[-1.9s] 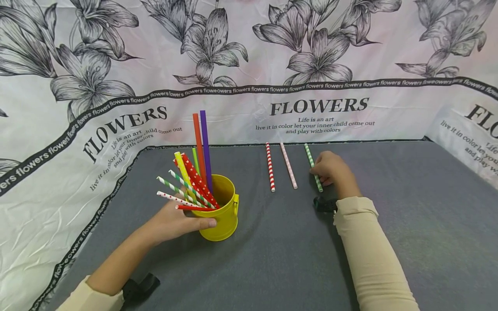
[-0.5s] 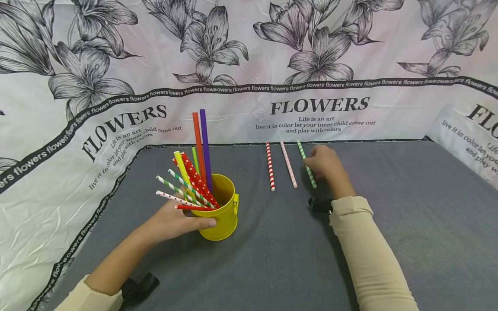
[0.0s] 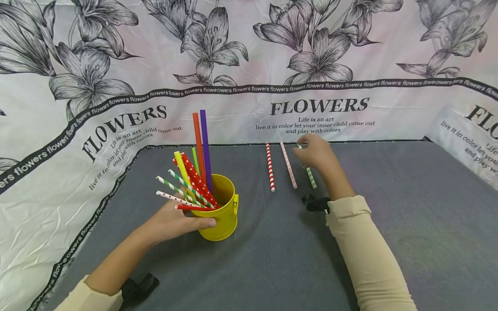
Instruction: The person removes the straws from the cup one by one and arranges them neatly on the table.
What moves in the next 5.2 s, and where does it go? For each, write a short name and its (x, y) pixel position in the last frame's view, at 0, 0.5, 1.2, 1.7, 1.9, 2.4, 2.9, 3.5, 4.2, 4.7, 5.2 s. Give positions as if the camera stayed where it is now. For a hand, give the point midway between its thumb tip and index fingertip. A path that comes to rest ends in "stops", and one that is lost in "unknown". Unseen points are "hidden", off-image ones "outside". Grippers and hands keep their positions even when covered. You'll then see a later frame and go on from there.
yellow straw: (186, 179) (186, 179) (186, 179) (186, 179) (186, 179) (181, 186) (188, 196) (189, 186) (190, 178) (198, 171) (209, 152)
right hand: (299, 147) (279, 143) (235, 162) (208, 182) (202, 188) (194, 197) (197, 201) (199, 198) (197, 192) (199, 186) (207, 167)

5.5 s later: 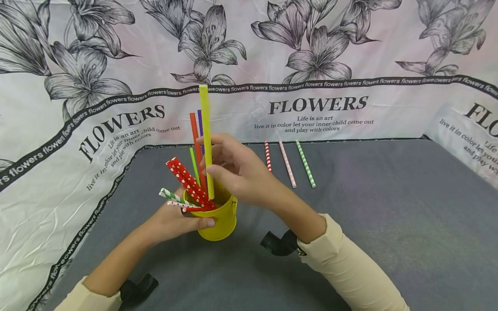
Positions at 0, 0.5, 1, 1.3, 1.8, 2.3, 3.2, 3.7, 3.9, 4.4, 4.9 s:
yellow straw: (208, 143) (210, 134) (237, 118) (263, 104) (286, 100) (302, 100) (321, 111) (329, 120) (329, 127) (326, 138) (327, 149)
right hand: (208, 157) (218, 141) (245, 126) (270, 112) (290, 105) (305, 105) (326, 114) (332, 124) (331, 131) (328, 140) (326, 149)

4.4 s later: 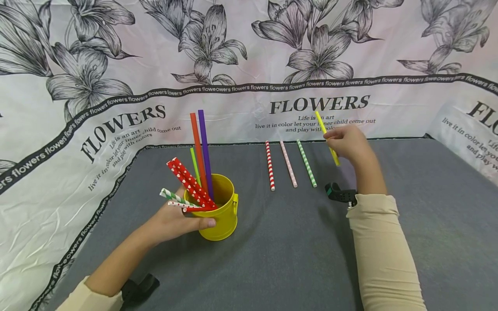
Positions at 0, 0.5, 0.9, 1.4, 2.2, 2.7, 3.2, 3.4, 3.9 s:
yellow straw: (327, 138) (328, 149) (329, 158) (326, 162) stops
right hand: (329, 140) (327, 149) (328, 158) (325, 162) (323, 161) (321, 150) (305, 136) (287, 136) (227, 163)

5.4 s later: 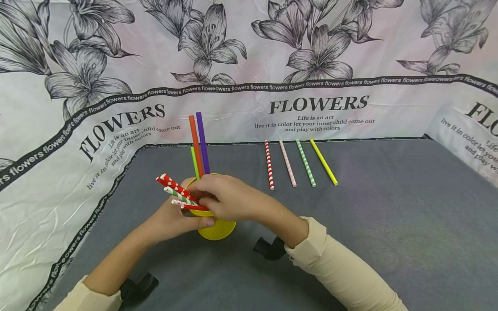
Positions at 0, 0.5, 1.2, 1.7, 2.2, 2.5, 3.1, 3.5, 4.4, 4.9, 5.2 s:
red straw with white stars: (188, 194) (192, 199) (201, 205) (206, 201) (212, 179) (213, 174) (218, 139) (221, 132) (241, 111) (269, 95) (279, 95)
right hand: (197, 200) (202, 203) (205, 205) (216, 207) (215, 191) (214, 181) (219, 146) (225, 139) (250, 119) (277, 102) (286, 99)

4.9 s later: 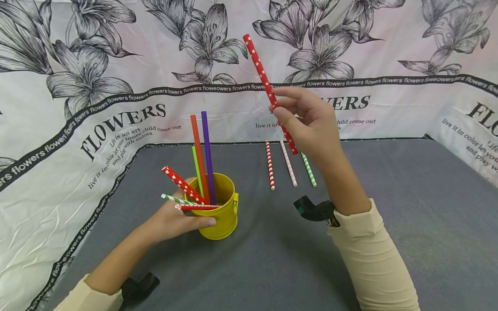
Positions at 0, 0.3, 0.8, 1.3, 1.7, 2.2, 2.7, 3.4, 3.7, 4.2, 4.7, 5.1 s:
red straw with white stars: (271, 95) (280, 95) (295, 91) (323, 91) (335, 96) (345, 104) (348, 112) (354, 129) (355, 134) (355, 143) (351, 155) (343, 160)
right hand: (279, 102) (287, 99) (305, 96) (331, 95) (342, 98) (352, 104) (355, 111) (358, 125) (359, 130) (358, 140) (355, 151) (347, 159)

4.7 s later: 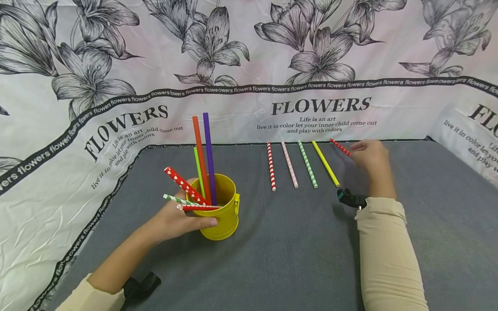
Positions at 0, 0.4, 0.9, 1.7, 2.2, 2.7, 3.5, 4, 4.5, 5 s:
red straw with white stars: (352, 156) (344, 161) stops
right hand: (356, 153) (348, 161) (344, 164) (346, 163) (348, 157) (339, 144) (291, 132) (250, 150) (208, 184) (197, 196)

